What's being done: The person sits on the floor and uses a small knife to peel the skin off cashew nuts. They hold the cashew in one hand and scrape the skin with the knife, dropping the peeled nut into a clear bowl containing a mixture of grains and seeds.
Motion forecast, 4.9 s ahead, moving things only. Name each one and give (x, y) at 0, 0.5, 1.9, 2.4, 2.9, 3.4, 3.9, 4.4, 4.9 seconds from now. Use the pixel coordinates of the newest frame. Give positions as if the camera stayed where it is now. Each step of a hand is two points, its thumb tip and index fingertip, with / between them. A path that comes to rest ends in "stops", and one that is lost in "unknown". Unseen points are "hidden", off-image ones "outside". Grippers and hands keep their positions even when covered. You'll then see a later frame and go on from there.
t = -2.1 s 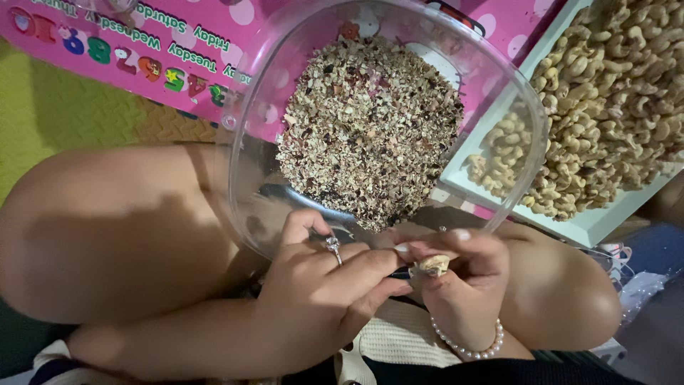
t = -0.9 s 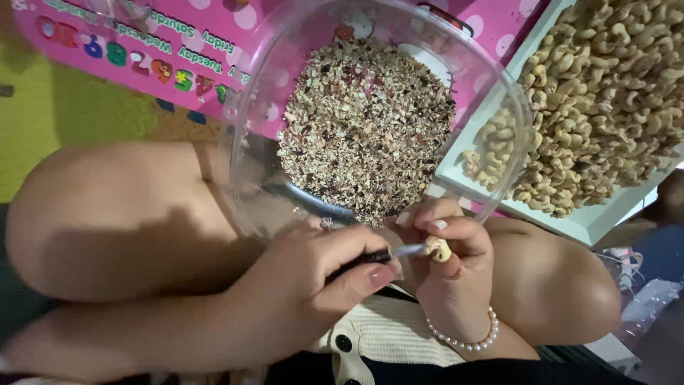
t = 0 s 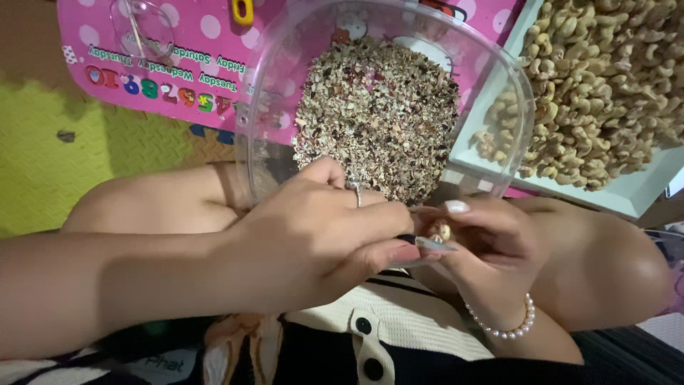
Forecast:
small black-handled knife: (406, 240) (411, 235) (421, 243) (408, 248) (400, 244) (399, 240) (401, 232) stops
cashew nut: (439, 231) (453, 246) (453, 249) (440, 246) (435, 243) (437, 239) stops
left hand: (402, 256)/(397, 243) (407, 249)/(391, 237) (419, 251)/(389, 253) (411, 257)/(365, 263) (399, 254)/(369, 252) (400, 248)/(368, 255) (390, 250)/(378, 252) (400, 243)/(389, 228) (401, 250)/(378, 246)
right hand: (431, 253)/(458, 215) (427, 265)/(454, 227) (436, 263)/(460, 238) (424, 260)/(444, 237) (421, 256)/(438, 230) (420, 255)/(440, 227) (414, 254)/(437, 219) (414, 252)/(444, 222) (416, 252)/(439, 228)

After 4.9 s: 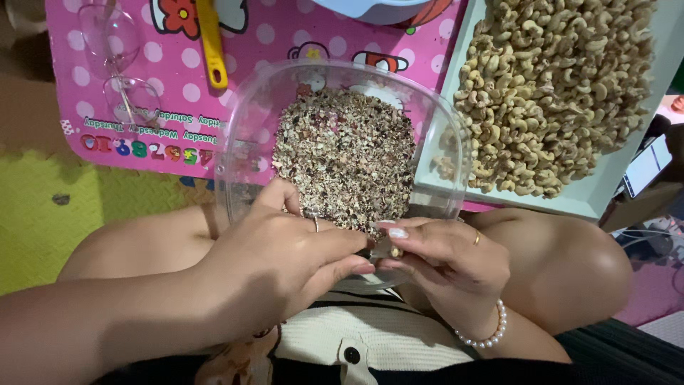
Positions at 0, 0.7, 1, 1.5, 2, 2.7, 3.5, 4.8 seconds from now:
left hand: (364, 268)/(345, 267) (370, 244)/(363, 221) (371, 262)/(350, 262) (370, 273)/(358, 264) (370, 271)/(359, 260) (369, 266)/(355, 260) (376, 263)/(359, 245) (376, 273)/(352, 274)
right hand: (382, 269)/(396, 244) (380, 271)/(404, 231) (380, 267)/(399, 236) (388, 271)/(403, 242) (388, 272)/(405, 247) (388, 272)/(402, 243) (387, 279)/(408, 241) (391, 268)/(407, 250)

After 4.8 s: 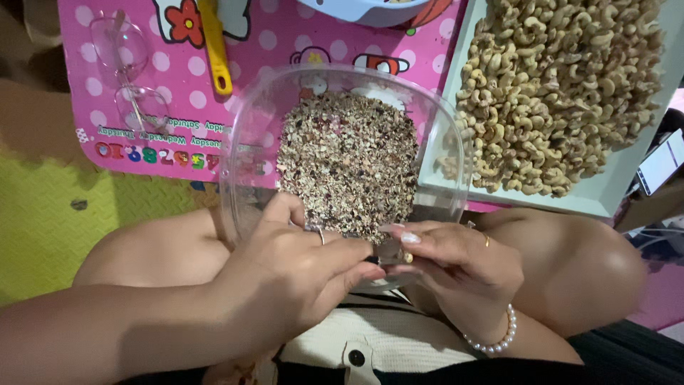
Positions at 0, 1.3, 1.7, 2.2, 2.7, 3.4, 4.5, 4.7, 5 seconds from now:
small black-handled knife: (371, 258) (378, 256) (374, 254) (374, 250) (367, 244) (367, 256) (362, 257) (354, 268) (376, 273)
cashew nut: (407, 256) (404, 256) (400, 257) (398, 250) (400, 243) (407, 250) (414, 241) (410, 252) (425, 261)
left hand: (377, 274)/(353, 275) (362, 247)/(374, 233) (374, 260)/(371, 246) (377, 253)/(370, 225) (369, 251)/(363, 226) (375, 266)/(342, 259) (370, 279)/(372, 263) (356, 279)/(358, 262) (374, 275)/(376, 261)
right hand: (394, 270)/(409, 251) (387, 284)/(411, 240) (384, 284)/(405, 239) (382, 281)/(404, 243) (385, 269)/(400, 231) (391, 270)/(414, 248) (407, 271)/(429, 234) (395, 281)/(425, 246) (411, 285)/(444, 258)

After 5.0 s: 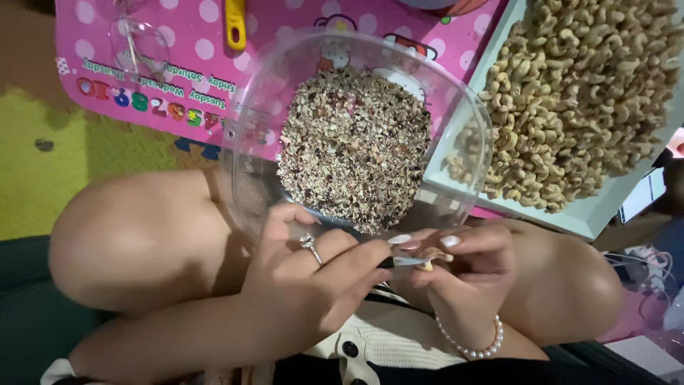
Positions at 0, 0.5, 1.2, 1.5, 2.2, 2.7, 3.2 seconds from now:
small black-handled knife: (385, 263) (380, 259) (377, 256) (376, 248) (337, 233) (271, 237) (296, 241)
cashew nut: (433, 256) (426, 249) (422, 246) (421, 239) (413, 220) (415, 295) hidden
left hand: (383, 265)/(386, 251) (376, 260)/(383, 251) (377, 258)/(379, 248) (375, 251)/(379, 237) (347, 246)/(356, 218) (268, 267)/(269, 239) (350, 194)/(361, 211)
right hand: (416, 279)/(453, 256) (407, 274)/(449, 249) (558, 281)/(434, 246) (402, 256)/(442, 242) (405, 239)/(425, 207) (416, 323)/(418, 304) (350, 254)/(350, 243)

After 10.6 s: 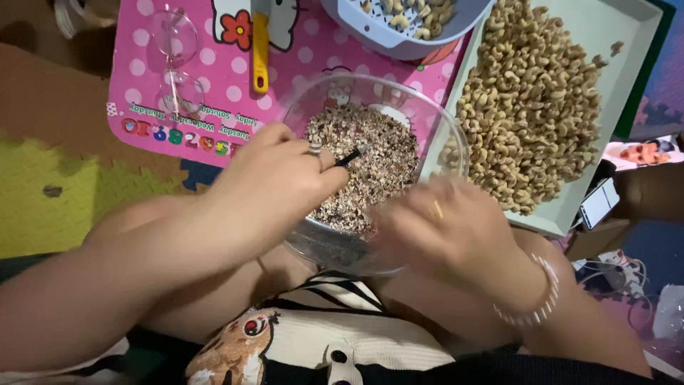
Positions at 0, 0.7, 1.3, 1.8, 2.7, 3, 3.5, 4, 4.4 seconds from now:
small black-handled knife: (342, 161) (341, 154) (346, 218) (360, 220) (374, 246) (373, 247) (378, 254) (376, 242) (377, 240)
cashew nut: hidden hidden (395, 198) (401, 212) (406, 211) (407, 211) (403, 211) (400, 203) (399, 203)
left hand: (319, 199)/(323, 196) (319, 181)/(324, 172) (342, 249)/(330, 225) (358, 231)/(347, 182) (356, 218)/(360, 196) (356, 216)/(362, 195) (360, 218)/(366, 204) (359, 211)/(362, 198) (362, 208)/(364, 193)
right hand: (375, 240)/(378, 227) (361, 195)/(360, 187) (406, 201)/(387, 194) (411, 220)/(397, 201) (411, 225)/(404, 215) (412, 225)/(407, 217) (411, 227)/(406, 218) (407, 217)/(404, 219) (406, 215)/(404, 218)

